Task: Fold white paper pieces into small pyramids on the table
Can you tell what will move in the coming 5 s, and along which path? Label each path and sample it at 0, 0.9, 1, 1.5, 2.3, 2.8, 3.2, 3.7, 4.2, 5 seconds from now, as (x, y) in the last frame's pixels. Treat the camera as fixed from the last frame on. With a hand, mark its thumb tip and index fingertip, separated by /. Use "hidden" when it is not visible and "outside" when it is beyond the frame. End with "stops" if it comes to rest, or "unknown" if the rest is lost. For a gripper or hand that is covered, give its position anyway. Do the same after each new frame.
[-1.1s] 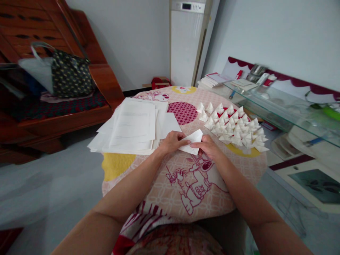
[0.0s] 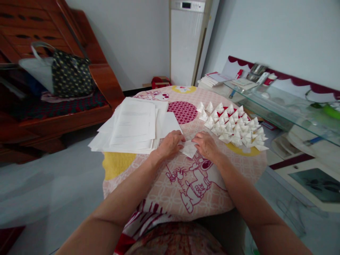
left hand: (180, 145)/(184, 143) (179, 148)/(181, 152) (179, 149)/(181, 153) (185, 156)/(188, 151) (185, 156)/(187, 151) (184, 155)/(184, 152) (175, 148)/(171, 149) (183, 148)/(182, 142) (183, 142)/(182, 142) (179, 151)/(183, 151)
right hand: (195, 144)/(193, 146) (196, 147)/(196, 152) (196, 146)/(196, 153) (201, 141)/(194, 140) (203, 141)/(195, 137) (192, 146)/(187, 144) (193, 146)/(188, 144) (192, 146)/(188, 140) (196, 142)/(194, 137) (197, 151)/(195, 155)

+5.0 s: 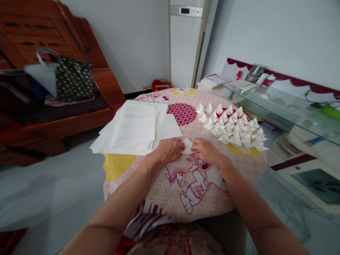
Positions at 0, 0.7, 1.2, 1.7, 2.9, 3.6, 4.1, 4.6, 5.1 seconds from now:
left hand: (179, 153)/(183, 152) (175, 147)/(175, 148) (175, 146)/(172, 149) (175, 146)/(172, 148) (181, 150)/(190, 150) (183, 150)/(190, 151) (184, 149)/(190, 150) (184, 148)/(186, 145) (173, 148)/(181, 144)
right hand: (197, 152)/(195, 156) (196, 150)/(199, 154) (196, 148)/(199, 151) (196, 147)/(197, 150) (200, 148)/(200, 148) (197, 150)/(195, 150) (193, 146)/(192, 146) (193, 149)/(190, 149) (192, 149)/(191, 149)

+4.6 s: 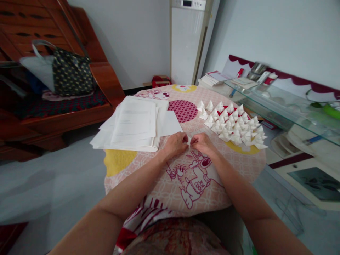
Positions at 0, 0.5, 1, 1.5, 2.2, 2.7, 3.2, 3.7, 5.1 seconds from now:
folded white paper piece: (189, 141) (186, 142) (186, 141) (189, 139) (187, 134) (187, 134) stops
left hand: (184, 145)/(186, 142) (174, 145)/(181, 141) (180, 143)/(180, 140) (184, 131)/(187, 127) (185, 130)/(186, 123) (184, 131)/(188, 123) (183, 130)/(189, 124) (183, 129)/(187, 125) (189, 127)/(188, 127)
right hand: (193, 146)/(190, 146) (192, 146)/(191, 146) (191, 147)/(191, 147) (187, 133)/(192, 137) (188, 129)/(188, 134) (189, 129)/(189, 133) stops

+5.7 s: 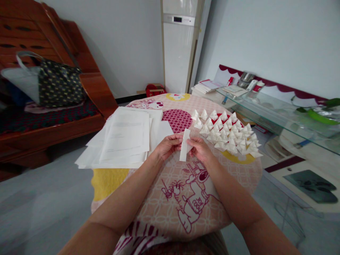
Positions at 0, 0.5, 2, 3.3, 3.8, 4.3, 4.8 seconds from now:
left hand: (185, 141)/(184, 139) (185, 142)/(184, 140) (185, 145)/(184, 146) (189, 145)/(184, 140) (187, 144)/(184, 146) stops
right hand: (186, 140)/(185, 144) (187, 139)/(185, 144) (190, 137)/(184, 134) (189, 141)/(190, 143) (187, 141)/(189, 144) (186, 143)/(191, 147) (187, 140)/(189, 146)

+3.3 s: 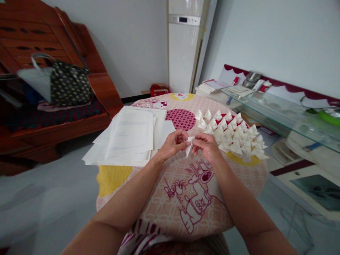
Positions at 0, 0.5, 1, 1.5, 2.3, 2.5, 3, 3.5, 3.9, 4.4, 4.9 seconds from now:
left hand: (192, 144)/(187, 140) (191, 144)/(187, 145) (191, 145)/(187, 146) (189, 145)/(186, 147) (193, 154)/(193, 155) (194, 153)/(193, 154) (194, 147)/(189, 140) (190, 144)/(186, 147) (190, 143)/(189, 143) (190, 141)/(189, 140) (192, 141)/(187, 146)

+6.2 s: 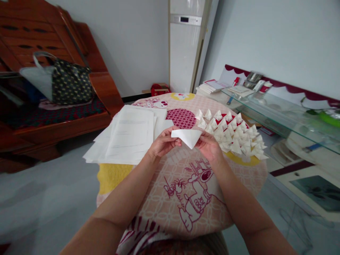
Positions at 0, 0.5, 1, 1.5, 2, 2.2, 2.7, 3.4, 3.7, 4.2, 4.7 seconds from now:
folded white paper piece: (189, 137) (186, 145) (189, 147) (189, 146) (190, 147) (190, 147) (191, 146) (192, 146) (190, 146) (188, 146) (187, 153)
left hand: (179, 139)/(178, 134) (188, 142)/(187, 138) (191, 144)/(187, 141) (193, 147)/(188, 144) (189, 145)/(187, 143) (188, 145)/(186, 146) (190, 142)/(188, 142) (189, 143)/(189, 138) (189, 143)/(190, 138) (191, 139)/(185, 144) (187, 157)/(187, 157)
right hand: (199, 137)/(198, 137) (192, 140)/(189, 137) (193, 141)/(192, 142) (193, 140)/(193, 141) (191, 140)/(192, 143) (190, 141)/(193, 144) (192, 142)/(193, 145) (194, 138)/(194, 143) (193, 138)/(194, 143) (189, 145)/(193, 148) (190, 157)/(189, 156)

